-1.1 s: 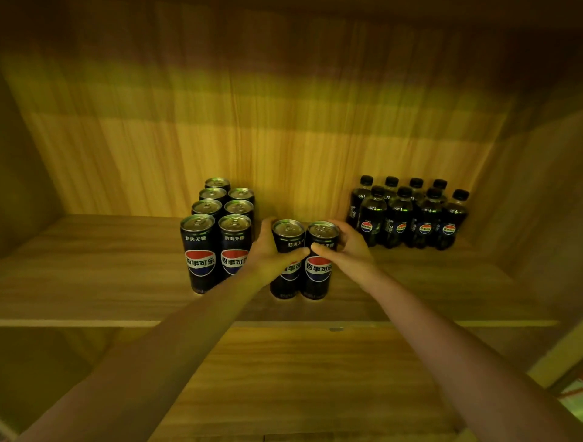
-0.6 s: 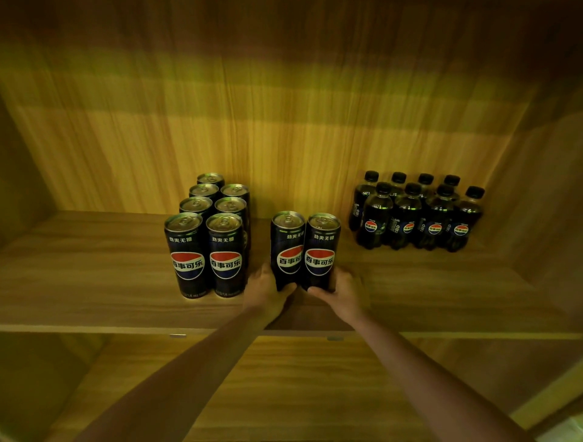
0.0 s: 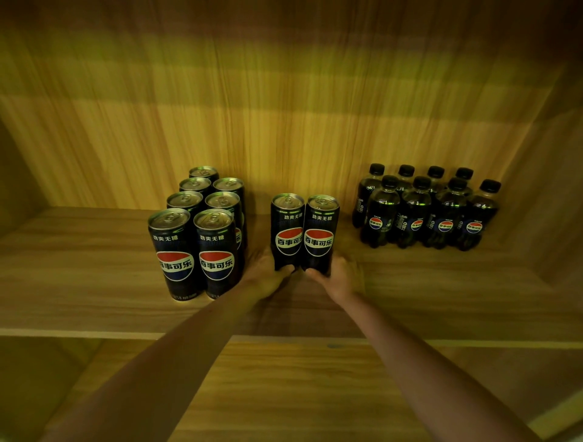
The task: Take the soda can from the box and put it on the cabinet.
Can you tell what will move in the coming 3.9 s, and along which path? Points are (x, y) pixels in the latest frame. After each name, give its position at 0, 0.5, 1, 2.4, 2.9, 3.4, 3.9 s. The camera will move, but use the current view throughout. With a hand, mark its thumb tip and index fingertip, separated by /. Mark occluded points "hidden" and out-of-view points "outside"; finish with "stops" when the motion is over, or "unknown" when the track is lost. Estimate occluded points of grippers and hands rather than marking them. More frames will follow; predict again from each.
black Pepsi can: (288, 233) (289, 218) stops
black Pepsi can: (320, 235) (323, 219) stops
left hand: (293, 266)/(280, 236) (297, 285)/(280, 243) (50, 386)/(55, 296) outside outside outside outside
right hand: (301, 270)/(321, 261) (317, 282)/(348, 239) (125, 375)/(171, 285) outside outside outside outside

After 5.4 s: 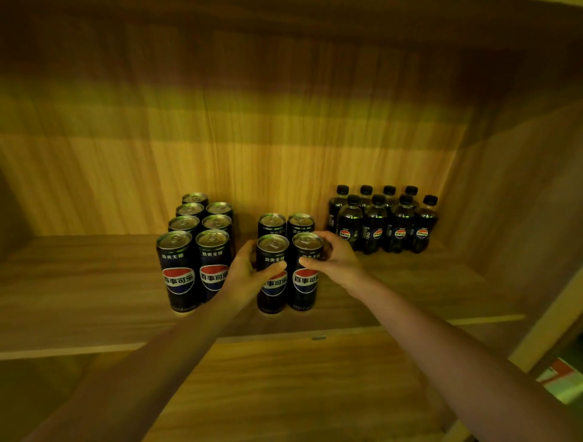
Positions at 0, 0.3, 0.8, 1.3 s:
left hand: (283, 263)/(271, 242) (284, 267)/(270, 240) (279, 296)/(259, 280) (281, 291)/(254, 271)
right hand: (294, 264)/(308, 236) (295, 268)/(315, 238) (297, 296)/(313, 290) (296, 292)/(313, 283)

